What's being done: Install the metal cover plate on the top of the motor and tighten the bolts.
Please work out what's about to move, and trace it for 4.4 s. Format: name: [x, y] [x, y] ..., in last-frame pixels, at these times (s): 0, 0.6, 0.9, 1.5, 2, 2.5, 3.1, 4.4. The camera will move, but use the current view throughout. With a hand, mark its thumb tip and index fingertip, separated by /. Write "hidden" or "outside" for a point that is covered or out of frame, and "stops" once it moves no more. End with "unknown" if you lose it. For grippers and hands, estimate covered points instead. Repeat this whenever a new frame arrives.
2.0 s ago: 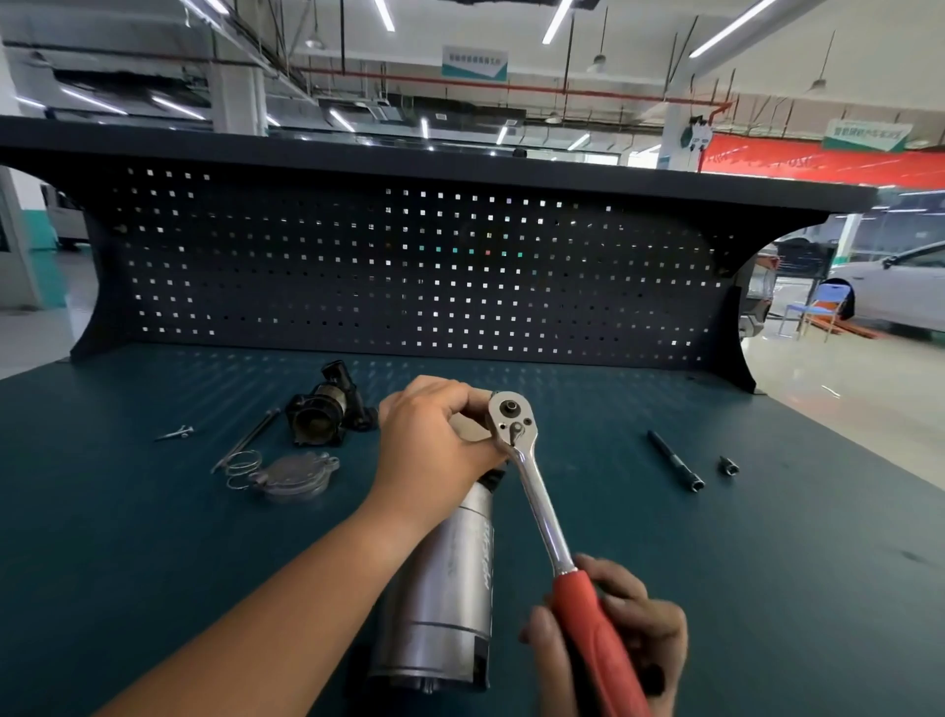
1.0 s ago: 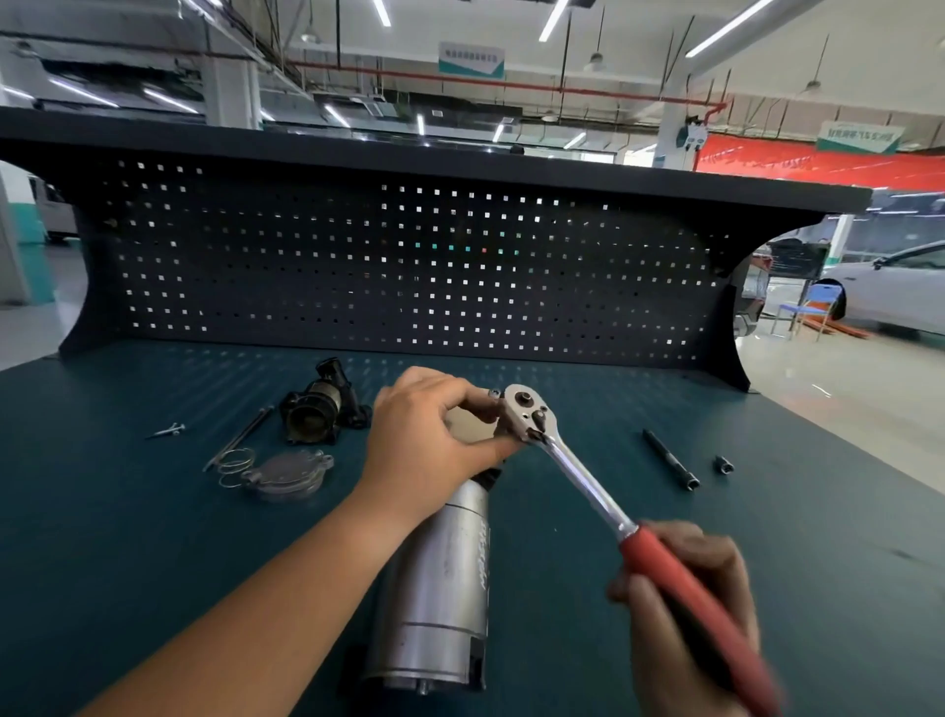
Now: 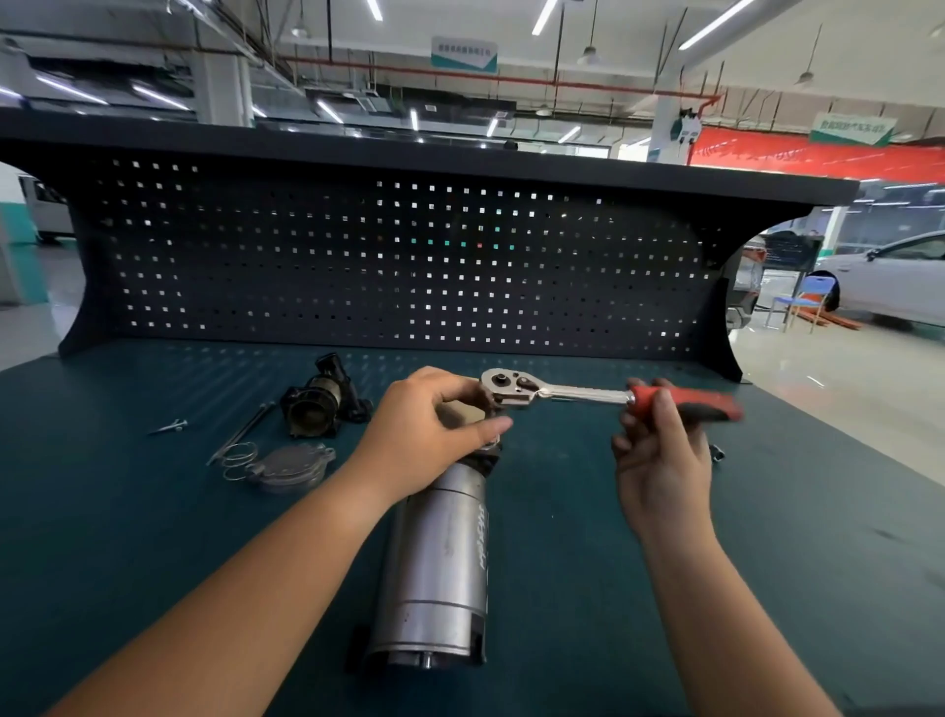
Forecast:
ratchet wrench with red handle: [613, 396] [622, 415] [626, 425] [629, 460] [610, 507] [599, 391] [590, 511] [571, 533]

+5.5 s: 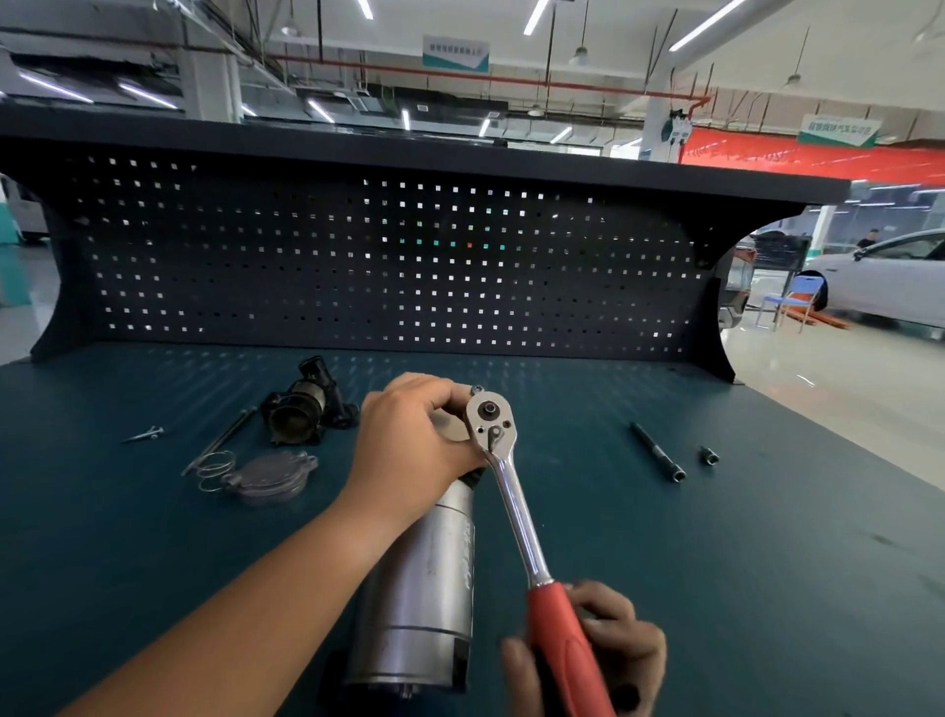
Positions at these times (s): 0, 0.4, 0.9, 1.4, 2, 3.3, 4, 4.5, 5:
ratchet wrench with red handle: [539, 574] [623, 462] [609, 415] [610, 446] [603, 465] [631, 369] [559, 416] [549, 411] [545, 412]
left hand: [516, 438]/[492, 417] [508, 438]/[497, 411] [499, 441]/[496, 408] [491, 460]/[481, 417] [479, 446]/[472, 428] [455, 470]/[400, 361] [415, 448]/[408, 431] stops
right hand: [479, 630]/[569, 645] [659, 473]/[672, 462] [655, 426]/[658, 392] [646, 471]/[662, 443] [629, 492]/[649, 469] [681, 362]/[680, 363] [588, 413]/[593, 411] [587, 412]/[587, 406] [586, 406]/[584, 407]

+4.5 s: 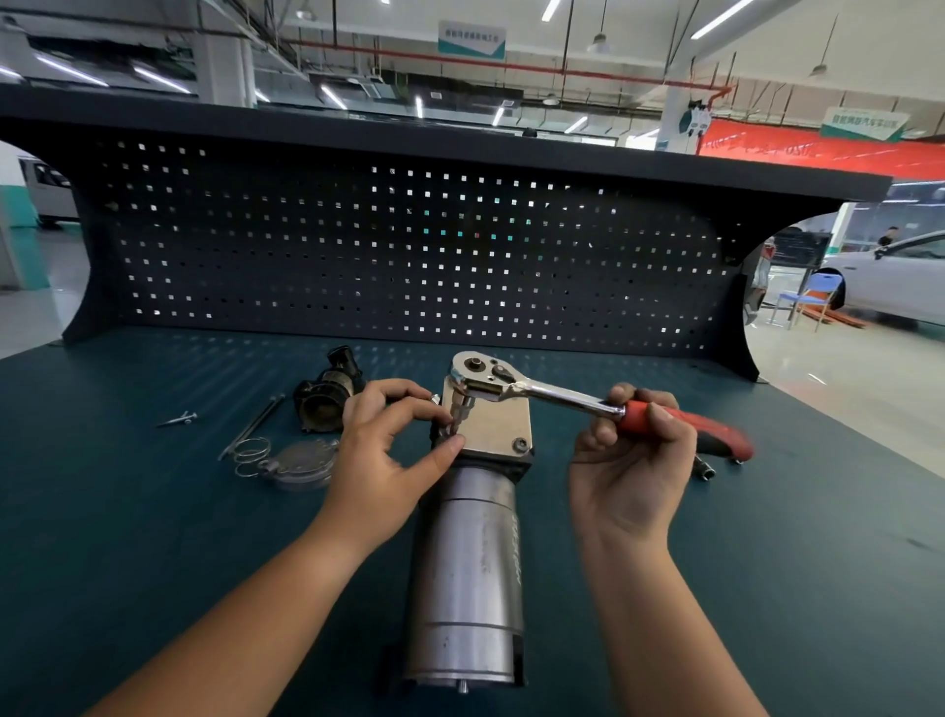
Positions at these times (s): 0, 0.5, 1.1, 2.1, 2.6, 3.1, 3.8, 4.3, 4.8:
ratchet wrench with red handle: [602, 408] [600, 409] [603, 449] [597, 390] [612, 386] [601, 397] [597, 412] [574, 347] [567, 367]
left hand: [466, 440]/[454, 422] [463, 441]/[456, 421] [473, 399]/[466, 385] [508, 420]/[486, 411] [492, 402]/[499, 374] [458, 438]/[469, 405] [495, 419]/[470, 391] [515, 382]/[487, 366] [464, 442]/[464, 404]
right hand: [641, 409]/[645, 404] [644, 404]/[641, 405] [611, 467]/[634, 455] [656, 372]/[640, 364] [674, 382]/[652, 379] [652, 396]/[635, 392] [653, 405]/[644, 399] [631, 319]/[614, 321] [612, 350]/[598, 350]

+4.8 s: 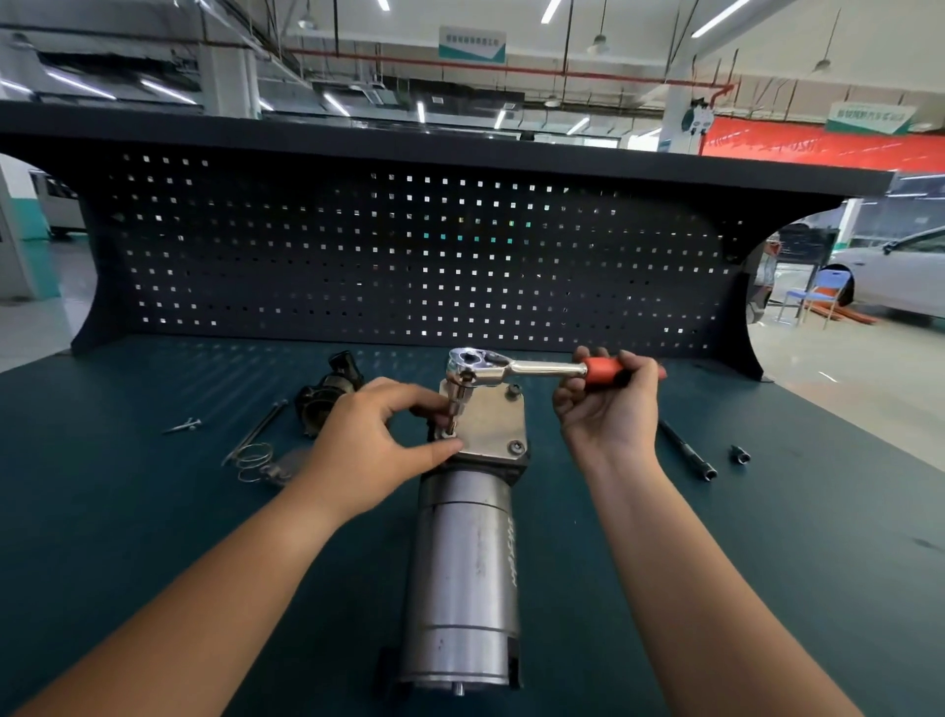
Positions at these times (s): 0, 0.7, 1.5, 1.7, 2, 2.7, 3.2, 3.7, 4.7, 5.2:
ratchet wrench with red handle: [563, 370] [594, 430] [566, 365] [584, 393] [551, 529] [560, 355] [529, 529] [564, 362] [593, 418] [595, 434]
left hand: [460, 445]/[458, 408] [475, 420]/[446, 398] [477, 405]/[474, 395] [487, 405]/[461, 380] [464, 420]/[459, 404] [470, 407]/[469, 396] [456, 417]/[453, 397] [477, 402]/[468, 399] [480, 415]/[484, 403] [469, 414]/[456, 394]
right hand: [608, 352]/[593, 352] [661, 418]/[654, 416] [632, 349]/[604, 339] [663, 381]/[646, 370] [526, 601]/[595, 583] [607, 343]/[590, 324] [489, 573]/[574, 591] [605, 353]/[597, 329] [671, 430]/[648, 408] [626, 462]/[677, 451]

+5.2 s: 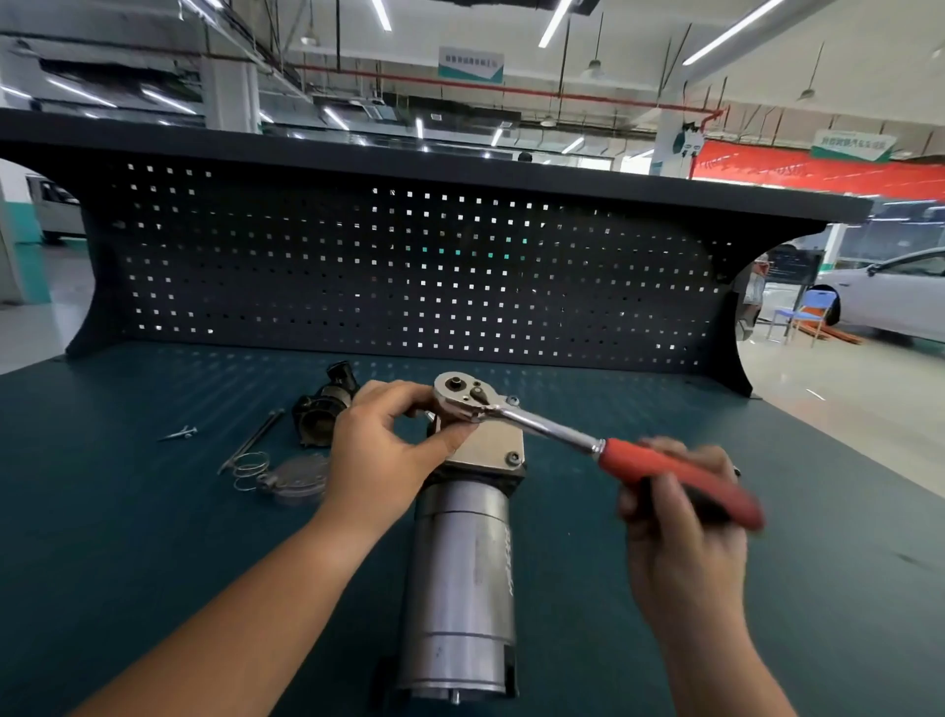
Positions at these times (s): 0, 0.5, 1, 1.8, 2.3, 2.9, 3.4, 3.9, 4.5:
ratchet wrench with red handle: [591, 445] [549, 513] [576, 399] [581, 407] [580, 492] [567, 385] [590, 455] [578, 490] [573, 409]
left hand: [468, 424]/[456, 404] [463, 423]/[463, 419] [482, 426]/[469, 408] [466, 421]/[471, 408] [482, 429]/[463, 412] [478, 416]/[474, 405] [482, 429]/[468, 402] [467, 423]/[454, 425] [469, 413]/[469, 411]
right hand: [621, 472]/[669, 463] [556, 555]/[610, 499] [632, 392]/[631, 378] [645, 407]/[631, 394] [581, 511]/[620, 511] [609, 367]/[604, 360] [605, 483]/[644, 476] [581, 510]/[642, 510] [611, 414]/[611, 411]

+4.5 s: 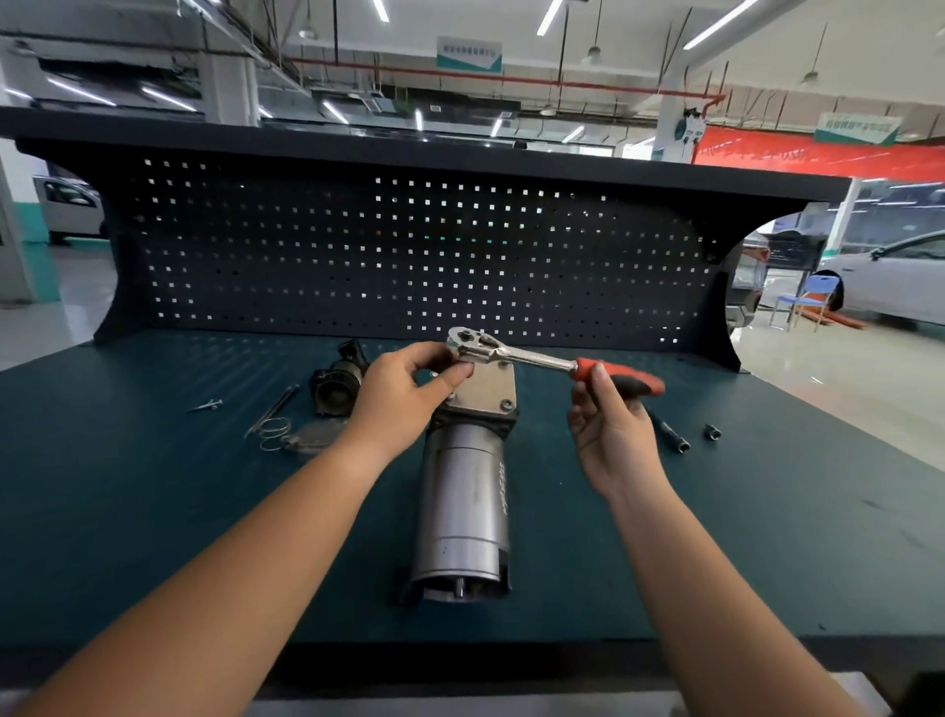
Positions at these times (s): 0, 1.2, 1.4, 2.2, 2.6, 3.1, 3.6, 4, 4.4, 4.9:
ratchet wrench with red handle: [558, 364] [568, 374] [550, 430] [552, 348] [551, 432] [490, 447] [438, 454] [564, 403] [556, 449] [430, 448]
left hand: [467, 365]/[467, 365] [466, 370]/[466, 357] [471, 379]/[455, 371] [464, 368]/[472, 366] [465, 370]/[474, 366] [466, 369]/[469, 372] [490, 373]/[457, 365] [464, 370]/[456, 365] [464, 384]/[464, 368] [475, 370]/[457, 367]
right hand: [591, 366]/[591, 364] [606, 382]/[616, 384] [568, 459]/[613, 452] [594, 346]/[588, 332] [589, 473]/[592, 456] [451, 539]/[458, 445] [363, 502]/[384, 455] [563, 437]/[557, 422] [544, 496]/[555, 474] [364, 440]/[376, 467]

